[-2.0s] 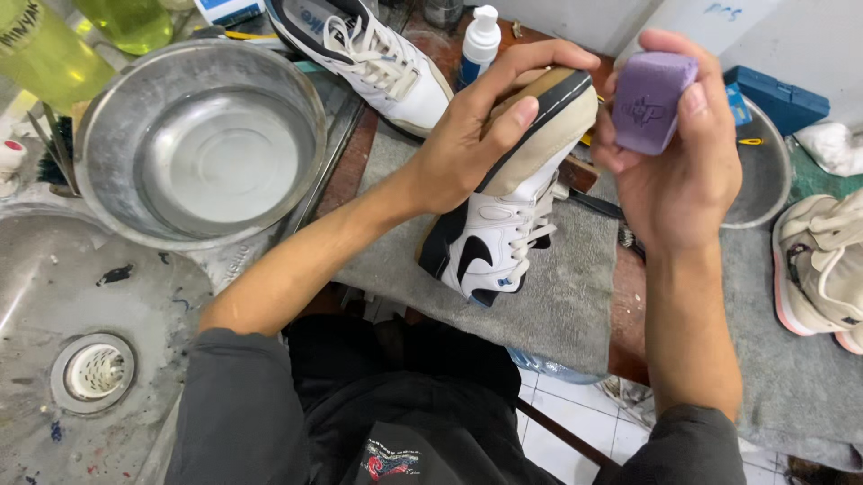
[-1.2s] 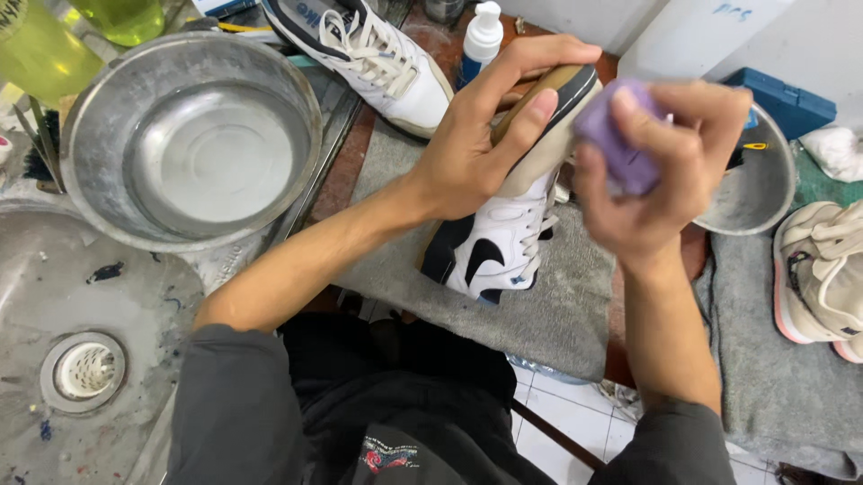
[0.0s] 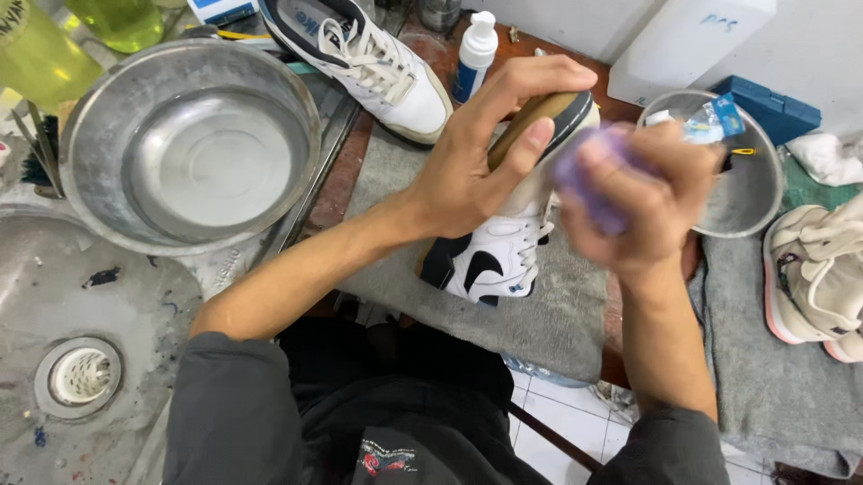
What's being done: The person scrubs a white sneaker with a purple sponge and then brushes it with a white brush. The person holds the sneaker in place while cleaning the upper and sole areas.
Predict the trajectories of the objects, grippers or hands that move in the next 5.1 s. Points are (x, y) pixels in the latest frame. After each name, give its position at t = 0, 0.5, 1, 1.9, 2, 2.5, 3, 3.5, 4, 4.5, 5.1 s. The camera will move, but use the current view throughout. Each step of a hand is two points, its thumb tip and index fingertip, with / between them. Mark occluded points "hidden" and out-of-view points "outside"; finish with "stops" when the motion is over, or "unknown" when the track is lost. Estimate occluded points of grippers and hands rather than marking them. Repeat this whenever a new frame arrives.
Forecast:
white sneaker with black swoosh: (502, 216) (508, 221) (501, 218) (498, 220) (496, 220) (486, 215) (487, 215) (481, 212) (485, 216) (487, 204) (479, 205)
purple sponge block: (596, 178) (633, 155) (609, 172) (574, 194) (621, 158) (573, 180) (569, 180) (610, 132) (608, 152) (572, 173) (577, 167)
left hand: (548, 130)/(585, 89) (557, 139)/(596, 97) (547, 135)/(586, 93) (531, 123)/(568, 79) (535, 129)/(574, 82) (521, 115)/(565, 70) (521, 118)/(569, 76) (510, 109)/(554, 73) (511, 118)/(562, 81) (510, 102)/(553, 63) (508, 106)/(549, 64)
right hand: (580, 170)/(596, 164) (596, 154)/(632, 131) (569, 177)/(590, 157) (548, 193)/(559, 186) (596, 165)/(626, 138) (559, 159)/(549, 177) (537, 189)/(554, 165) (583, 125)/(597, 91) (590, 154)/(605, 132) (558, 175)/(574, 161) (563, 153)/(567, 146)

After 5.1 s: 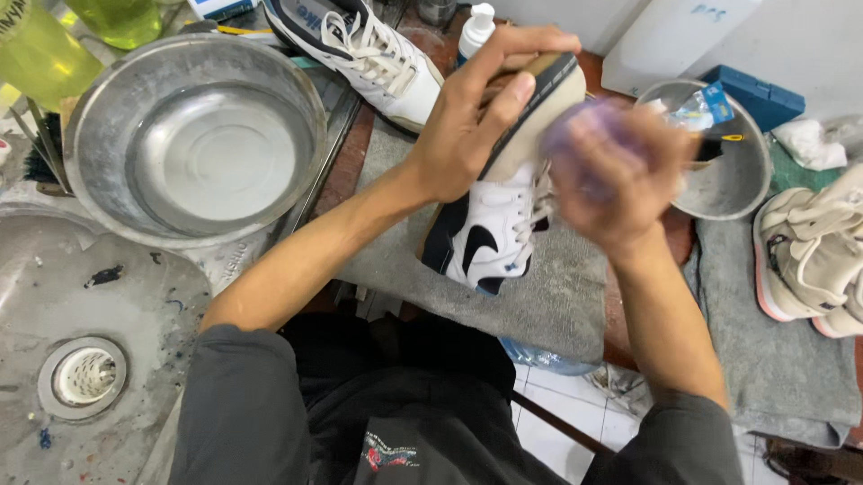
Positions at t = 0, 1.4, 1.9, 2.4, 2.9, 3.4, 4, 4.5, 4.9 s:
white sneaker with black swoosh: (499, 186) (524, 219) (514, 213) (502, 207) (504, 200) (504, 184) (510, 188) (505, 196) (496, 174)
purple sponge block: (588, 151) (690, 172) (673, 161) (579, 182) (570, 176) (557, 221) (547, 236) stops
wooden brush with dark bristles: (581, 175) (581, 175) (581, 175) (581, 175) (581, 175) (581, 175) (622, 99) (651, 74) (552, 176)
left hand: (529, 90)/(568, 49) (563, 141)/(613, 110) (553, 125)/(602, 92) (544, 111)/(590, 78) (551, 102)/(591, 63) (523, 81)/(565, 46) (539, 91)/(576, 57) (548, 102)/(589, 64) (511, 57)/(555, 23)
right hand: (573, 139)/(580, 130) (638, 172)/(653, 133) (620, 153)/(636, 125) (547, 179)/(562, 165) (541, 173)/(553, 169) (550, 234)/(548, 187) (621, 94)/(618, 74) (652, 94)/(687, 47) (543, 201)/(564, 149)

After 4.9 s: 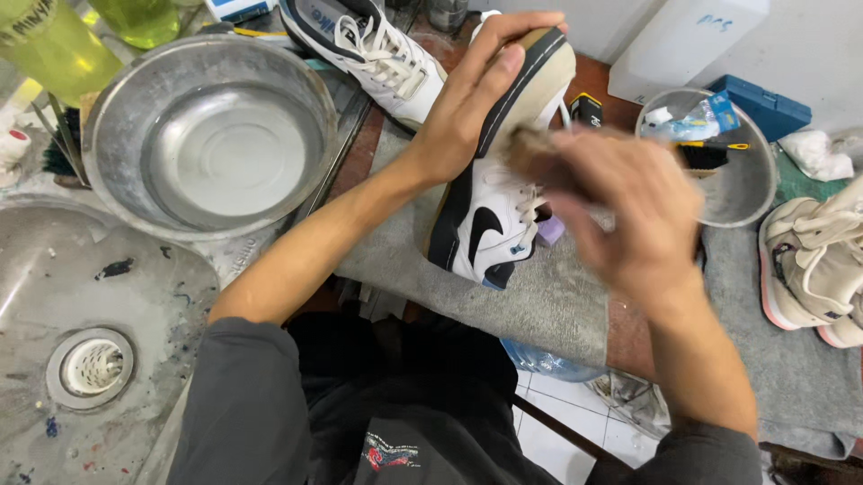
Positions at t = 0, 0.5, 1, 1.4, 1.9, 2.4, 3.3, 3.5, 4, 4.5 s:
white sneaker with black swoosh: (499, 172) (491, 181) (470, 188) (482, 217) (488, 225) (438, 253) (425, 250) (421, 249) (424, 252) (432, 264)
purple sponge block: (549, 228) (549, 228) (549, 228) (549, 228) (624, 149) (615, 179) (559, 193) (553, 196) (545, 205) (560, 204)
wooden brush with dark bristles: (550, 164) (603, 95) (606, 108) (593, 178) hidden hidden (599, 166) stops
left hand: (514, 59)/(557, 27) (523, 77)/(565, 48) (478, 75)/(538, 77) (545, 218)/(577, 117) (574, 208)/(602, 128) (554, 228)/(567, 184) (514, 171)/(504, 200) (513, 170)/(503, 199) (517, 170)/(501, 206) (528, 174)/(500, 204)
right hand: (545, 199)/(565, 148) (615, 132)/(644, 75) (603, 133)/(629, 107) (572, 193)/(601, 166) (627, 157)/(627, 121) (611, 189)/(606, 139) (529, 196)/(537, 183) (521, 200)/(528, 188) (512, 215)/(520, 203) (526, 214)/(533, 201)

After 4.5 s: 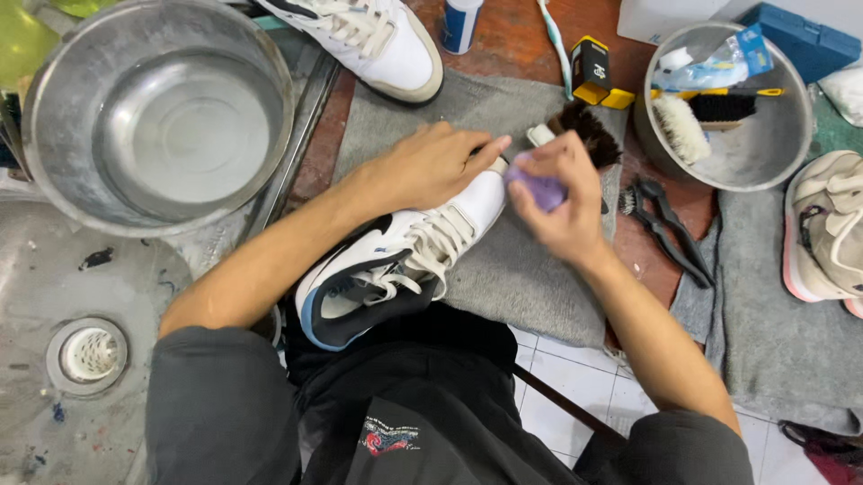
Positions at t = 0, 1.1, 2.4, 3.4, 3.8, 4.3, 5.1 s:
white sneaker with black swoosh: (405, 249) (411, 256) (410, 266) (413, 269) (410, 270) (413, 273) (418, 264)
purple sponge block: (538, 185) (552, 193) (546, 188) (562, 187) (549, 206) (554, 204) (540, 209)
left hand: (507, 145)/(482, 178) (514, 158)/(495, 173) (517, 164)/(493, 171) (520, 161)/(495, 174) (518, 166)/(493, 176) (513, 167)/(485, 179) (508, 159)/(483, 174)
right hand: (509, 190)/(518, 173) (523, 191)/(531, 173) (520, 197)/(526, 177) (531, 187)/(540, 169) (518, 215)/(523, 194) (515, 211)/(525, 195) (562, 163)/(576, 132)

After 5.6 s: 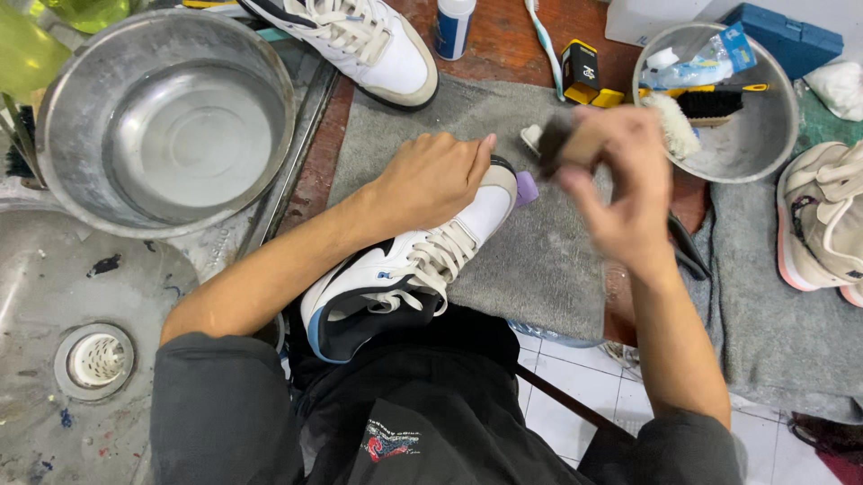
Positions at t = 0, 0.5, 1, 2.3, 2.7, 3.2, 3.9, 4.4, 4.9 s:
white sneaker with black swoosh: (410, 259) (406, 248) (397, 236) (406, 256) (422, 258) (477, 183) (553, 201) (560, 62) (511, 51)
wooden brush with dark bristles: (572, 145) (533, 172) (529, 168) (544, 165) (616, 109) (591, 142) hidden hidden (578, 151)
left hand: (494, 153)/(464, 185) (477, 137)/(451, 177) (462, 138)/(443, 178) (486, 153)/(456, 198) (509, 146)/(495, 189) (396, 2)/(478, 54) (423, 72)/(533, 133) (432, 104)/(519, 82) (446, 90)/(523, 82)
right hand: (565, 173)/(570, 173) (517, 195)/(520, 148) (512, 190)/(508, 155) (529, 189)/(530, 138) (624, 117)/(662, 110) (571, 167)/(604, 130) (627, 206)/(587, 149) (568, 156)/(568, 141) (514, 190)/(539, 153)

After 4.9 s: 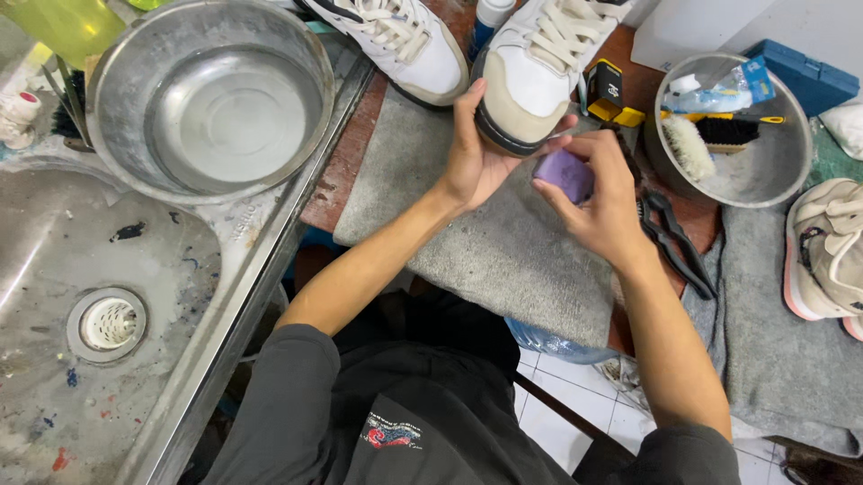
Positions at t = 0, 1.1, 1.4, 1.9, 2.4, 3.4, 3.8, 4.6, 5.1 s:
white sneaker with black swoosh: (546, 57) (545, 94) stops
purple sponge block: (564, 176) (548, 166) (541, 172) (531, 187) (521, 195) (542, 174) (522, 195) (526, 196) (541, 184)
left hand: (482, 86)/(553, 87) (506, 118)/(527, 130) (502, 112)/(525, 131) (504, 118)/(522, 132) (501, 124)/(518, 132) (522, 129)/(540, 126) (501, 114)/(521, 127) (507, 121)/(519, 117) (503, 121)/(517, 113)
right hand: (536, 188)/(563, 155) (531, 178)/(548, 138) (525, 184)/(541, 146) (520, 199)/(531, 162) (509, 207)/(520, 171) (529, 186)/(546, 148) (508, 206)/(518, 171) (510, 212)/(524, 176) (526, 194)/(539, 159)

